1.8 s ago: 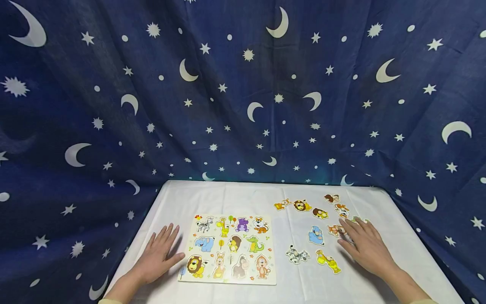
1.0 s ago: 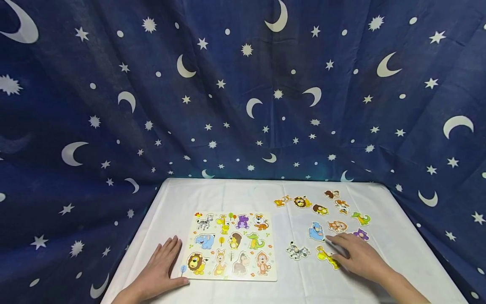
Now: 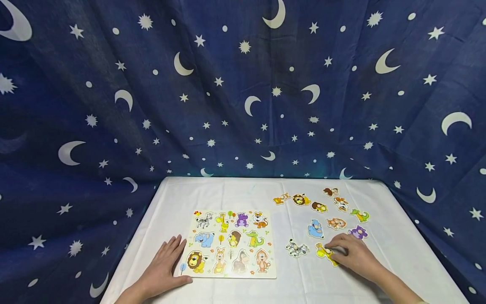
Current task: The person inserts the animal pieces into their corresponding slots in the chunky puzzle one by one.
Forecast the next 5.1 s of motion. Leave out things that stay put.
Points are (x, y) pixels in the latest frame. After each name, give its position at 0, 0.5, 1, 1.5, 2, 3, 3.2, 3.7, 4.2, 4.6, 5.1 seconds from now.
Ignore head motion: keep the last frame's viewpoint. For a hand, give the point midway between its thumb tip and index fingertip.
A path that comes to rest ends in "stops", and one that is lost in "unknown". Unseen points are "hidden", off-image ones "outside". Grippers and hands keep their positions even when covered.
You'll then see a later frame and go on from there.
yellow giraffe puzzle piece: (326, 254) (326, 254) (326, 253) (326, 254) (326, 254) (324, 246) (314, 236) (284, 219) (263, 214) (253, 213) (242, 213)
right hand: (329, 254) (329, 253) (329, 253) (329, 253) (329, 254) (326, 245) (317, 236) (287, 219) (268, 213) (257, 212) (245, 212)

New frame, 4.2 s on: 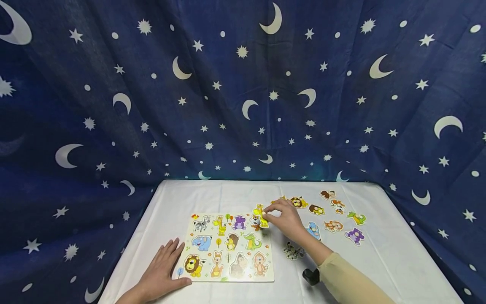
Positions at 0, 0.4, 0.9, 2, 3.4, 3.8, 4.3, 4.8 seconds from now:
yellow giraffe puzzle piece: (260, 216) (251, 215) (240, 216) (225, 220) (221, 225) stops
right hand: (265, 216) (254, 215) (242, 215) (227, 219) (223, 224) (223, 225) (222, 225) (224, 221)

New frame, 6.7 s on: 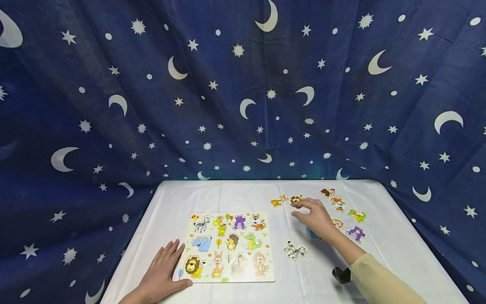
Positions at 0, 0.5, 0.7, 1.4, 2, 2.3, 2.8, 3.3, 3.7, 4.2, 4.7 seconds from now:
right hand: (294, 210) (299, 219) (299, 224) (296, 247) (296, 254) stops

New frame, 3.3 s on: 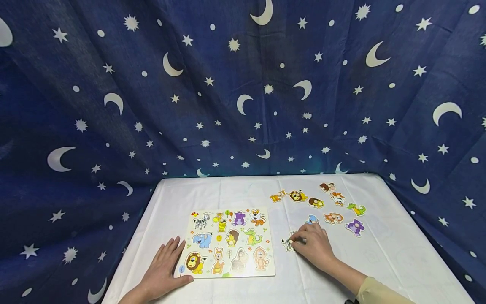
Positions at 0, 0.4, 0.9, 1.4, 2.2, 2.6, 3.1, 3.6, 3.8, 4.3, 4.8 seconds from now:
black and white zebra puzzle piece: (291, 242) (291, 243) (291, 242) (291, 243) (285, 229) (254, 217) (221, 215) (205, 218) (202, 220) (200, 221) (199, 222)
right hand: (294, 245) (294, 246) (293, 245) (293, 245) (288, 230) (255, 218) (222, 214) (207, 216) (205, 217) (203, 218) (203, 221)

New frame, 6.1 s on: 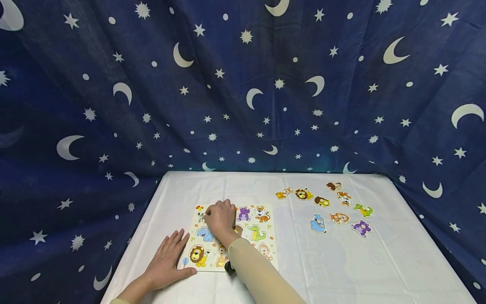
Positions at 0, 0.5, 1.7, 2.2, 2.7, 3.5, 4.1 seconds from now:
right hand: (206, 216) (204, 212) (243, 197) (278, 190) (312, 198) (321, 220) (323, 225)

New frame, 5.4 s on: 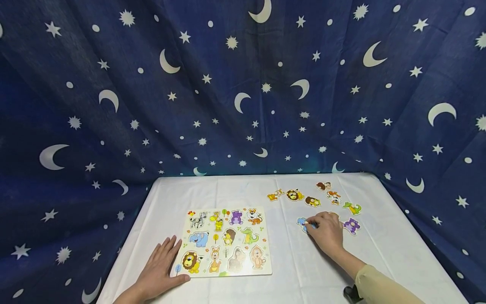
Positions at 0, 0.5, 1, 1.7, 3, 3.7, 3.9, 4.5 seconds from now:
blue elephant puzzle piece: (304, 224) (304, 223) (304, 224) (298, 221) (241, 210) (208, 223) (203, 229) (197, 238)
right hand: (309, 225) (309, 226) (309, 226) (303, 222) (244, 211) (209, 224) (204, 229) (200, 239)

